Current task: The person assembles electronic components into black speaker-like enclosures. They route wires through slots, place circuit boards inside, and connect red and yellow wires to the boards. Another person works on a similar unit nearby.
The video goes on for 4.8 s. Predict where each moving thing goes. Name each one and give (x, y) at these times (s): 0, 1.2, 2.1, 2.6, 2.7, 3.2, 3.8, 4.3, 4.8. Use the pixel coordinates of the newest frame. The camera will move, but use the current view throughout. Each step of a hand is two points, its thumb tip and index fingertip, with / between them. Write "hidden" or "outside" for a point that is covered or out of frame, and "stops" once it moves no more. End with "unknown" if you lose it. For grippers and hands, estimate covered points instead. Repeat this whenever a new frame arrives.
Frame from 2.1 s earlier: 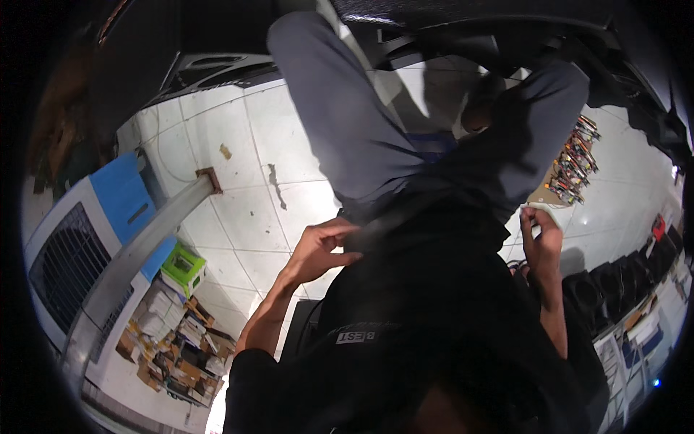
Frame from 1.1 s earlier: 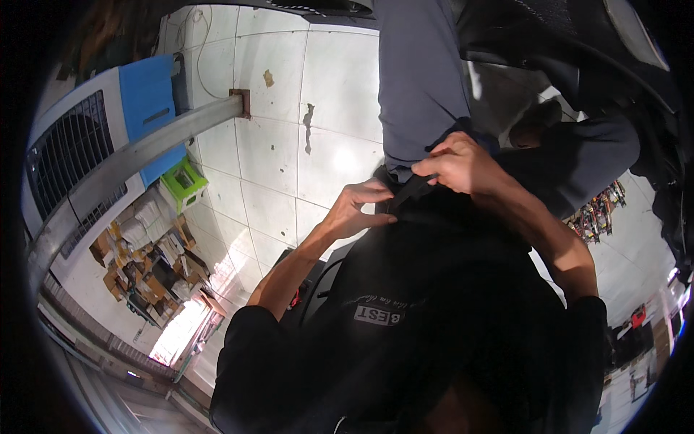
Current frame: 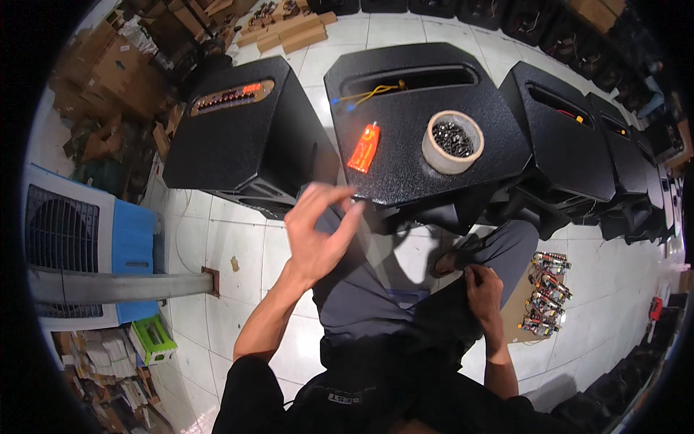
tape roll cup filled with screws: (452, 142) (203, 149) stops
orange glue tube: (364, 149) (364, 149) (357, 139) (242, 127) (245, 123) (238, 140) stops
black speaker cabinet: (425, 130) (425, 130) (425, 130) (425, 130) (425, 130) (422, 132) (400, 134) (401, 138) (401, 152)
black horn tweeter: (445, 212) (445, 212) (445, 212) (445, 212) (445, 212) (445, 212) (445, 212) (405, 219) (426, 218)
left hand: (357, 208)/(353, 192) (220, 149)/(179, 138) (367, 145)/(350, 134) (251, 132)/(238, 133) (262, 127)/(246, 122) (381, 197)/(335, 156) (329, 170)/(312, 140) (333, 209)/(307, 189) (364, 226)/(362, 218)
right hand: (466, 272)/(469, 267) (472, 270)/(474, 271) (475, 273)/(477, 272) (476, 270)/(477, 268) (496, 255)/(496, 252) (510, 126)/(520, 121) (472, 157)/(498, 138) (434, 208)/(436, 200) (453, 218)/(454, 207)

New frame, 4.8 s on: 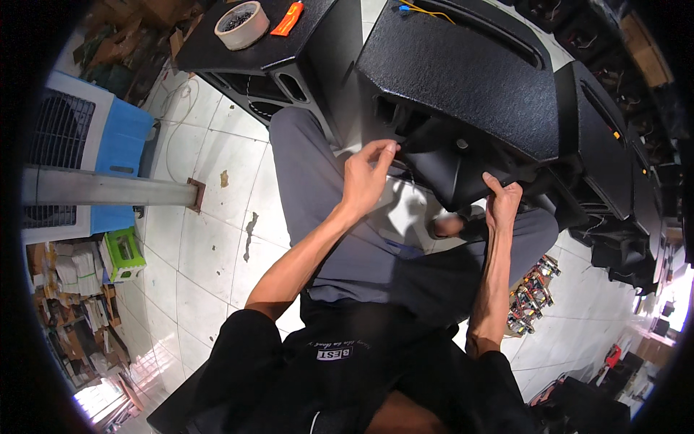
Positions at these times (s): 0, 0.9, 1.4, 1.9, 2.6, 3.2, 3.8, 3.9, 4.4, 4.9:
black horn tweeter: (453, 168) (436, 202) (437, 221) (444, 213) (406, 185) (405, 173) hidden hidden hidden hidden
left hand: (396, 150)/(392, 144) (447, 213)/(450, 186) (440, 223)/(446, 216) (432, 190)/(423, 186) (378, 212)/(382, 199) (375, 213)/(379, 198) (373, 220)/(378, 197) (372, 218)/(376, 198) (374, 214)/(376, 199) (371, 221)/(371, 204)
right hand: (484, 175)/(488, 164) (443, 266)/(439, 240) (442, 203)/(459, 185) (445, 198)/(465, 190) (405, 179)/(419, 168) (405, 145)/(413, 136) (411, 137)/(419, 130) (404, 136)/(411, 129) (411, 136)/(417, 130) (405, 152)/(411, 146)

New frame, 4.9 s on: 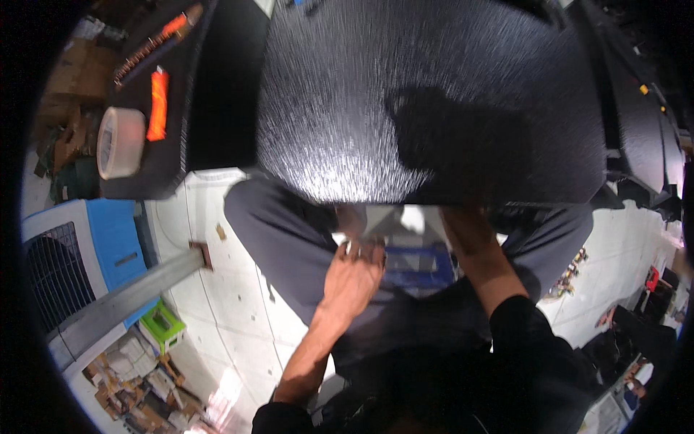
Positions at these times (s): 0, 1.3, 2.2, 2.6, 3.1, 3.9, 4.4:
red and black wire: hidden hidden hidden hidden hidden (452, 4) outside
left hand: (380, 266)/(375, 246) outside outside outside (417, 3)/outside outside outside
right hand: (399, 152)/(404, 141) outside/(510, 6) outside/(430, 2) outside/(434, 5) outside (457, 2)/(479, 4) unknown

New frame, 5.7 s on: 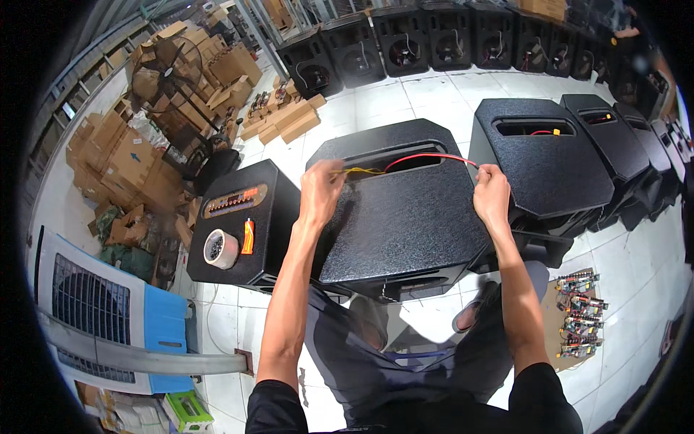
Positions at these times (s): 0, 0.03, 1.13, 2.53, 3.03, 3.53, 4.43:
yellow wires with blue connectors: (361, 170) (363, 168) (416, 159) (435, 156) (433, 158) (440, 160) (429, 162)
red and black wire: (430, 155) (430, 155) (406, 163) (434, 154) (429, 154) (431, 157) (425, 156)
left hand: (345, 179)/(342, 165) (352, 173)/(348, 158) (466, 171)/(461, 158) (413, 158)/(411, 149) (410, 172)/(407, 165) (412, 168)/(417, 160) (386, 153)/(384, 134)
right hand: (485, 169)/(482, 170) (485, 170)/(482, 171) (491, 179)/(487, 180) (455, 159)/(454, 152) (457, 158)/(456, 152) (451, 162)/(452, 156) (452, 154)/(456, 153)

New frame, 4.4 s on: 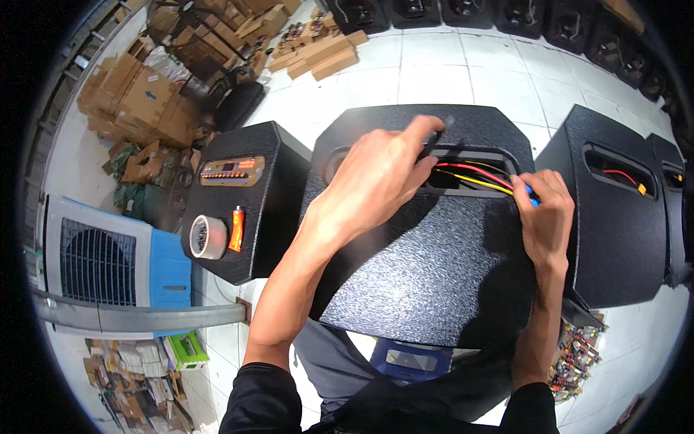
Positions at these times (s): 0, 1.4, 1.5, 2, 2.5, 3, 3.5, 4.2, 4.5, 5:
yellow wires with blue connectors: (483, 181) (466, 178) (464, 178) (461, 177) (457, 176) (463, 179) (468, 183) (476, 199) (388, 216) (388, 216)
red and black wire: (479, 170) (474, 176) (474, 175) (476, 175) (473, 173) (473, 172) (465, 169) (445, 162) hidden hidden
left hand: (426, 165)/(429, 131) (363, 199)/(360, 192) (363, 199)/(360, 192) (336, 195)/(338, 187) (344, 186)/(343, 179) (361, 197)/(359, 189) (345, 181)/(353, 171) (339, 297)/(342, 278) (315, 313)/(316, 304) (357, 267)/(358, 255)
right hand: (518, 182)/(523, 181) (525, 192)/(529, 189) (525, 192)/(530, 190) (529, 191)/(531, 188) (527, 190)/(529, 188) (526, 190)/(529, 188) (515, 185)/(519, 181) (540, 172)/(549, 165) (578, 321)/(584, 310) (532, 361)/(544, 353)

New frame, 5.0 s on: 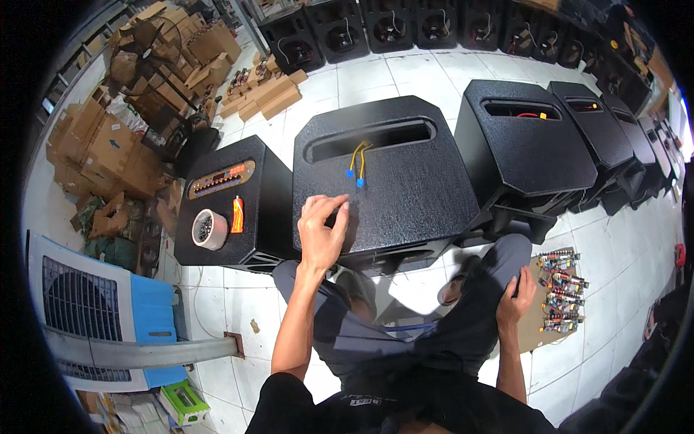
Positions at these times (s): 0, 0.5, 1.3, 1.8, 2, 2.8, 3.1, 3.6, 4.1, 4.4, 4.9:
amplifier board with gold faceplate: hidden (572, 317) (572, 317) (565, 322) (563, 321) (571, 321) (581, 334) (590, 344) (592, 358) (510, 378) (435, 338)
left hand: (346, 208)/(345, 198) (332, 202)/(328, 193) (312, 195)/(306, 187) (300, 195)/(294, 186) (299, 196)/(293, 187) (302, 200)/(297, 190) (308, 199)/(305, 189) (324, 199)/(318, 187) (504, 337)/(513, 335) (467, 351)/(494, 354) (432, 332)/(443, 314)
right hand: (515, 279)/(522, 268) (503, 274)/(513, 265) (529, 300)/(526, 302) (546, 321)/(543, 330) (546, 320)/(543, 329) (565, 324)/(560, 334) (598, 330)/(593, 336) (613, 340)/(607, 346) unknown

